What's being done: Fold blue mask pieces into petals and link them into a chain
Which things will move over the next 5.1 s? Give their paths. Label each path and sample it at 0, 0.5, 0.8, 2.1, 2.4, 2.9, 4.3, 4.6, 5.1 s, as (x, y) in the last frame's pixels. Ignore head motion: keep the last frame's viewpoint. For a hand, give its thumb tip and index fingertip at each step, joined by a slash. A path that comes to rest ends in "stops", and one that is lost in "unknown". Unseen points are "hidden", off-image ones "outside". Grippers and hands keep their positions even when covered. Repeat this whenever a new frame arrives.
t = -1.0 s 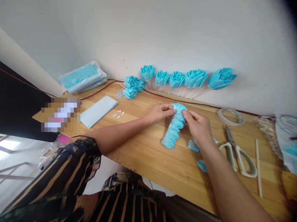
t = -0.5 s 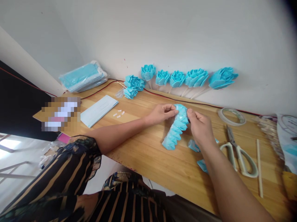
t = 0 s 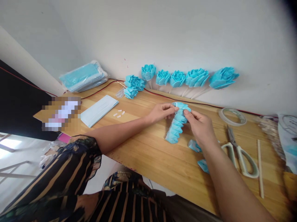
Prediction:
chain of blue petals: (178, 121) (179, 121) (178, 117) (180, 112) (180, 112) (180, 113) (180, 109) stops
left hand: (181, 107)/(174, 115) (184, 111)/(174, 115) (180, 106)/(171, 111) (176, 99)/(174, 114) (182, 110)/(172, 114) (182, 111)/(173, 115) (180, 107)/(172, 112) (179, 104)/(174, 113) (180, 108)/(173, 112)
right hand: (184, 111)/(184, 120) (184, 111)/(188, 122) (187, 108)/(183, 118) (184, 111)/(182, 114) (183, 111)/(182, 115) (185, 110)/(185, 118) (187, 108)/(184, 118) (184, 111)/(185, 119) (189, 108)/(185, 120)

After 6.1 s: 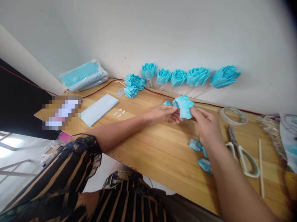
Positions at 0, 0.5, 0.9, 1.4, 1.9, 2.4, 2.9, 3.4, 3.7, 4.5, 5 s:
chain of blue petals: (183, 105) (188, 100) (204, 91) (247, 89) (205, 102) (176, 115) (166, 115) (163, 111) (158, 107) stops
folded blue mask petal: hidden (207, 154) (207, 154) (207, 154) (207, 154) (207, 154) (207, 154) (207, 154) (207, 154) (215, 152) (187, 129)
left hand: (182, 107)/(181, 116) (173, 101)/(185, 117) (183, 105)/(191, 129) (173, 119)/(176, 108) (160, 115)/(162, 103) (144, 111)/(150, 99) (144, 112)/(148, 98) (151, 109)/(154, 102) (162, 136)/(155, 139) (193, 165)/(188, 168) (189, 132)/(183, 131)
right hand: (189, 108)/(189, 117) (210, 98)/(210, 105) (251, 74)/(248, 83) outside (270, 85)/(265, 98) (204, 116)/(204, 122) (172, 117)/(169, 104) (164, 110)/(164, 98) (208, 117)/(204, 111) (222, 151)/(213, 144) (191, 128)/(186, 122)

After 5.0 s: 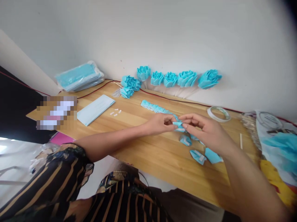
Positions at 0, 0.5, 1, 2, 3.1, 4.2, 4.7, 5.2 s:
chain of blue petals: (158, 109) (158, 109) (158, 109) (158, 109) (146, 102) (150, 103) stops
folded blue mask petal: (178, 125) (175, 117) (177, 119) (176, 117) (213, 105) (174, 115) (173, 117) (173, 118)
left hand: (180, 128)/(175, 127) (176, 118)/(169, 120) (178, 123)/(170, 123) (176, 118)/(170, 120) (159, 112)/(166, 109) (175, 117)/(170, 119) (175, 119)/(171, 122) (175, 120)/(171, 123)
right hand: (182, 124)/(178, 119) (178, 117)/(179, 120) (176, 119)/(176, 116) (177, 120)/(176, 112) (216, 107)/(217, 101) (183, 117)/(182, 117) (178, 120)/(176, 119) (180, 121)/(175, 121)

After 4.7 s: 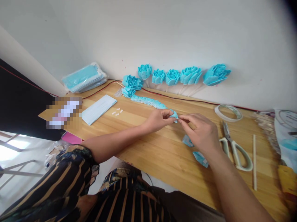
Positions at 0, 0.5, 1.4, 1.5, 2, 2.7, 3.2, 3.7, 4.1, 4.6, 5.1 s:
folded blue mask petal: (174, 116) (175, 117) (175, 118) (175, 118) (175, 118) (170, 107) (173, 106) (178, 113) (180, 113) stops
small white tape backing strip: hidden hidden hidden hidden hidden (183, 115) (172, 131) stops
left hand: (177, 119)/(172, 122) (177, 120)/(173, 122) (178, 120)/(171, 124) (181, 121)/(171, 124) (184, 120)/(172, 122) (170, 109)/(166, 113) (175, 110)/(169, 113) (182, 116)/(174, 118) (180, 114)/(173, 116) (181, 117)/(177, 119) (179, 118)/(176, 117)
right hand: (180, 120)/(177, 119) (182, 120)/(177, 121) (180, 121)/(176, 123) (181, 121)/(176, 122) (181, 120)/(176, 121) (188, 117)/(184, 119) (175, 128)/(171, 128) (180, 119)/(179, 121) (181, 119)/(182, 123) (182, 117)/(183, 122) (180, 119)/(181, 124)

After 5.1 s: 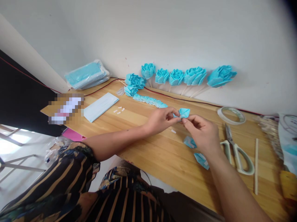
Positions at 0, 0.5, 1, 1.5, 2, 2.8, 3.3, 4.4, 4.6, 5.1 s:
left hand: (182, 119)/(178, 118) (179, 117)/(178, 119) (183, 115)/(177, 117) (184, 115)/(177, 118) (183, 113)/(174, 115) (183, 118)/(178, 119) (178, 115)/(176, 118) (183, 120)/(180, 123) (181, 118)/(179, 120) (183, 120)/(178, 120)
right hand: (182, 120)/(183, 125) (182, 120)/(183, 125) (183, 120)/(182, 123) (182, 121)/(185, 127) (185, 119)/(185, 123) (182, 122)/(179, 123) (192, 117)/(188, 119) (188, 118)/(186, 118) (185, 119)/(183, 118) (183, 120)/(180, 119)

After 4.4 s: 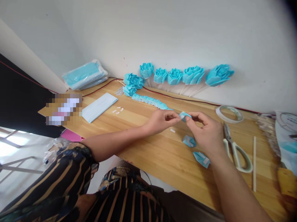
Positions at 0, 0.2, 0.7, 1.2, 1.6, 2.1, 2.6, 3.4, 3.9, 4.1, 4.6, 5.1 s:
folded blue mask petal: (185, 116) (182, 117) (180, 117) (181, 117) (180, 117) (181, 117) (180, 121) (182, 121) (179, 119) (180, 117) (178, 115) (177, 115)
left hand: (182, 119)/(179, 122) (179, 117)/(178, 120) (181, 119)/(177, 119) (179, 119)/(177, 119) (178, 119)/(176, 120) (179, 114)/(177, 112) (180, 120)/(175, 122) (182, 120)/(177, 121) (179, 113)/(174, 114) (181, 116)/(174, 119) (178, 117)/(176, 117) (176, 117)/(175, 118)
right hand: (186, 117)/(185, 117) (184, 118)/(182, 117) (182, 119)/(179, 118) (182, 119)/(179, 118) (181, 120)/(178, 118) (184, 117)/(182, 116) (180, 120)/(179, 122) (183, 119)/(183, 123) (182, 118)/(180, 119) (183, 117)/(180, 118) (183, 119)/(179, 119) (181, 120)/(177, 120)

